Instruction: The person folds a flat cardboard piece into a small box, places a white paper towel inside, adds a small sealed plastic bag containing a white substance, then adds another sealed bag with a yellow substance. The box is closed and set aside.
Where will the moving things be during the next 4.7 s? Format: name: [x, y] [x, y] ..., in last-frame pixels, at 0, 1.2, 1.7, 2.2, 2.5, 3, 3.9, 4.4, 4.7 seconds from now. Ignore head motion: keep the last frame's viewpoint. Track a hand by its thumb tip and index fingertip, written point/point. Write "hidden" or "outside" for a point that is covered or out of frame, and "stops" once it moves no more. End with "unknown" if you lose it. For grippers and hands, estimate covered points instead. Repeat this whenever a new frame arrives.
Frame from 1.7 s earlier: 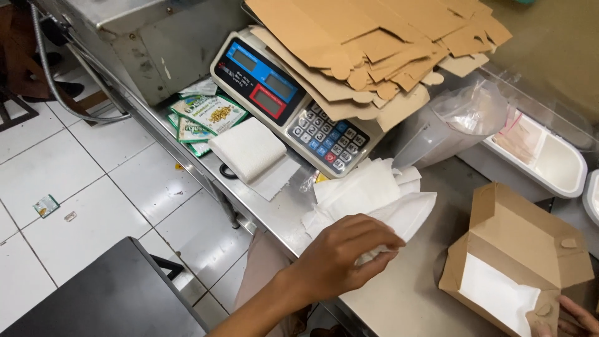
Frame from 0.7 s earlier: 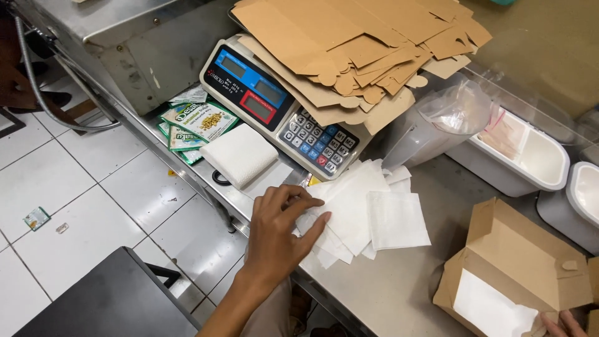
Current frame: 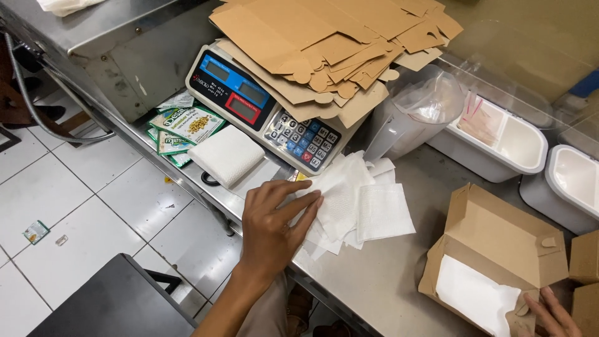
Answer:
open brown cardboard box: [493, 262] [488, 267] [488, 267] [488, 267] [488, 267] [488, 267] [490, 283] outside outside
white paper towel sheet: [335, 201] [308, 200] [289, 212] [255, 225] [288, 239] outside outside outside outside
folded white paper towel: [385, 211] [363, 191] [358, 190] [346, 202] [331, 187] stops
left hand: [320, 203]/[319, 196] [305, 202]/[309, 190] [287, 206]/[287, 202] [243, 218]/[239, 213] [273, 242]/[271, 233] outside outside outside outside/[490, 300]
right hand: [524, 332]/[526, 297] [378, 204]/[377, 202] [383, 204]/[382, 201] [379, 200]/[372, 201] [363, 222]/[372, 187] outside/[428, 294] outside outside [483, 305]/[486, 312]

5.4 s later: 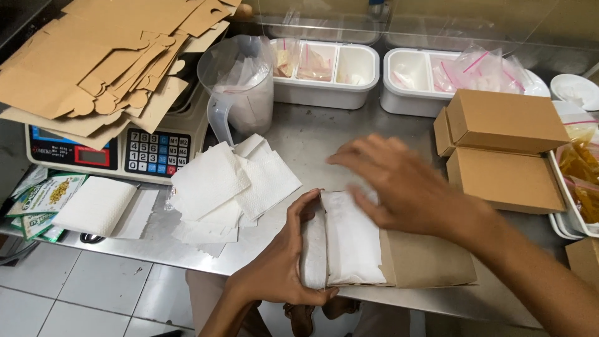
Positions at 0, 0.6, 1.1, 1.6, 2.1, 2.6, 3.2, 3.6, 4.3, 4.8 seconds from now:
open brown cardboard box: [386, 243] [380, 237] [378, 236] [378, 237] [376, 238] [376, 238] [376, 237] [378, 237] [339, 189] [348, 158]
white paper towel sheet: [354, 240] [353, 252] [353, 243] [353, 243] [352, 247] [353, 250] [353, 247] [356, 243] [343, 168] [343, 168]
left hand: [335, 297]/[316, 192] [338, 301]/[314, 191] [334, 300]/[313, 191] [333, 299]/[314, 190] [331, 301]/[312, 190] [332, 300]/[312, 189] [334, 300]/[313, 191] [336, 305]/[314, 194] [350, 266]/[291, 209] [313, 204]/[318, 192]
right hand: [345, 197]/[326, 165] [337, 245]/[338, 223] [372, 232]/[372, 222] [376, 235]/[379, 226] [351, 243]/[348, 230] [337, 249]/[347, 229] [360, 243]/[367, 229] [371, 243]/[376, 229] [398, 197]/[400, 188] [369, 183]/[377, 152]

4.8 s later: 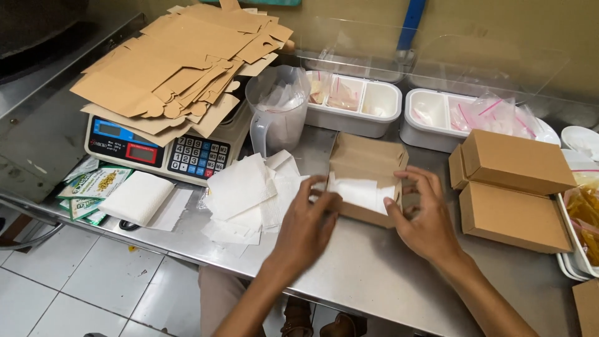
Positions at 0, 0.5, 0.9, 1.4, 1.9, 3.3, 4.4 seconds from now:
open brown cardboard box: [367, 180] [365, 159] [368, 163] [358, 165] [352, 162] [360, 155] [362, 161]
small zip bag of cream-white substance: hidden hidden hidden hidden [344, 100] [376, 185] [381, 187]
left hand: [334, 215]/[339, 204] [354, 196]/[349, 145] [366, 155]/[352, 142] [354, 140]/[349, 129] [342, 132]/[335, 136] [360, 189]/[358, 188] [371, 204]/[366, 205]
right hand: [386, 202]/[396, 175] [380, 182]/[391, 158] [384, 187]/[392, 163] [363, 123]/[360, 112] [338, 107]/[337, 101] [383, 186]/[378, 186] [374, 139]/[369, 135]

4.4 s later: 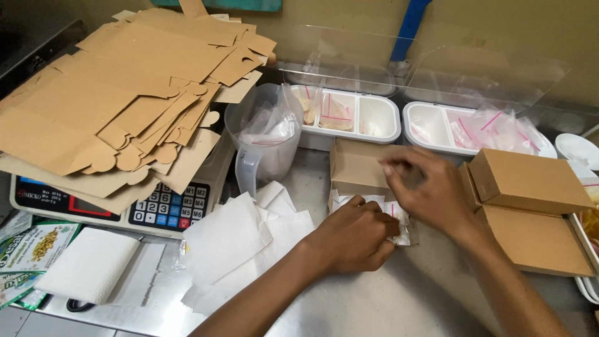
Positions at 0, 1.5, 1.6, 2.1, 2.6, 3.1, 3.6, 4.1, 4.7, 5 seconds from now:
open brown cardboard box: [373, 192] [378, 191] [379, 190] [376, 188] [377, 189] [374, 192] [374, 191] [376, 199] [382, 200] [385, 200]
small zip bag of cream-white substance: [397, 221] [406, 215] [408, 217] [421, 217] [418, 218] [401, 237] stops
small zip bag of white powder: hidden hidden hidden hidden hidden hidden [502, 124] [456, 127] [345, 212] [338, 218]
left hand: [389, 245]/[381, 243] [385, 241]/[372, 200] [387, 240]/[379, 203] [388, 232]/[377, 228] [384, 237]/[376, 232] [383, 244]/[379, 223] [382, 247]/[379, 225] [379, 246]/[359, 210] [362, 247]/[330, 197] [364, 250]/[332, 196]
right hand: [387, 169]/[381, 164] [397, 219]/[389, 218] [394, 220]/[387, 219] [420, 220]/[408, 228] [414, 220]/[406, 225] [524, 121]/[507, 119] [500, 125]/[491, 118] [467, 129]/[458, 119] [356, 211]/[348, 210] [341, 208]/[345, 214]

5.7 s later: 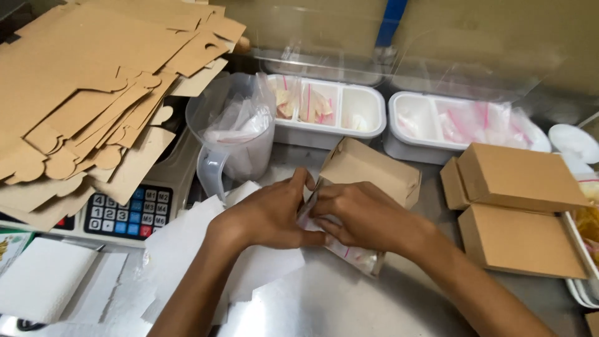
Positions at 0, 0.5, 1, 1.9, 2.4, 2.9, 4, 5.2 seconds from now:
small zip bag of white powder: hidden hidden [483, 124] [489, 80] [345, 197] [324, 212] [321, 214] [341, 226]
left hand: [329, 244]/[308, 193] [321, 240]/[308, 192] [319, 242]/[315, 199] [317, 243]/[314, 196] [317, 243]/[312, 193] [317, 246]/[311, 193] [321, 238]/[313, 192] [358, 225]/[320, 170]
right hand: [321, 225]/[320, 222] [432, 135]/[423, 124] [481, 125]/[467, 115] [493, 88]/[503, 71] [368, 195]/[340, 191] [337, 208]/[325, 210] [325, 224]/[328, 213] [400, 301]/[422, 252]

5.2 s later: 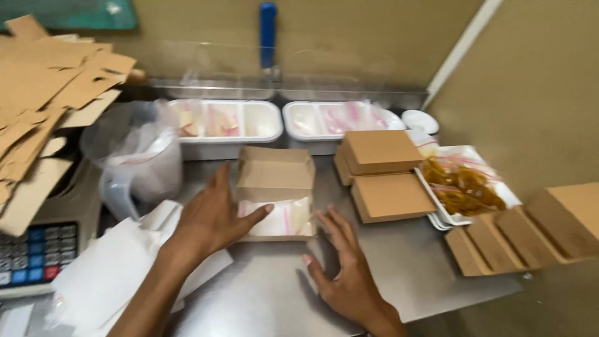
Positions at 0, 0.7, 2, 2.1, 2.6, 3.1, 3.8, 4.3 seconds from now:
small zip bag of yellow sauce: hidden [431, 165] [356, 167] [313, 178] [255, 174] [293, 187] [267, 175] [294, 184]
left hand: [270, 211]/[231, 174] [306, 227]/[307, 208] [305, 218]/[301, 185] [295, 209]/[293, 174] [246, 164]/[247, 155] [282, 187]/[296, 185] [238, 155]/[256, 148] [258, 183]/[259, 164]
right hand: [309, 258]/[317, 216] [428, 174]/[427, 182] [384, 148]/[379, 155] [343, 153]/[336, 158] [279, 183]/[275, 187] [306, 167]/[302, 172] [292, 184]/[287, 185] [308, 177]/[301, 178]

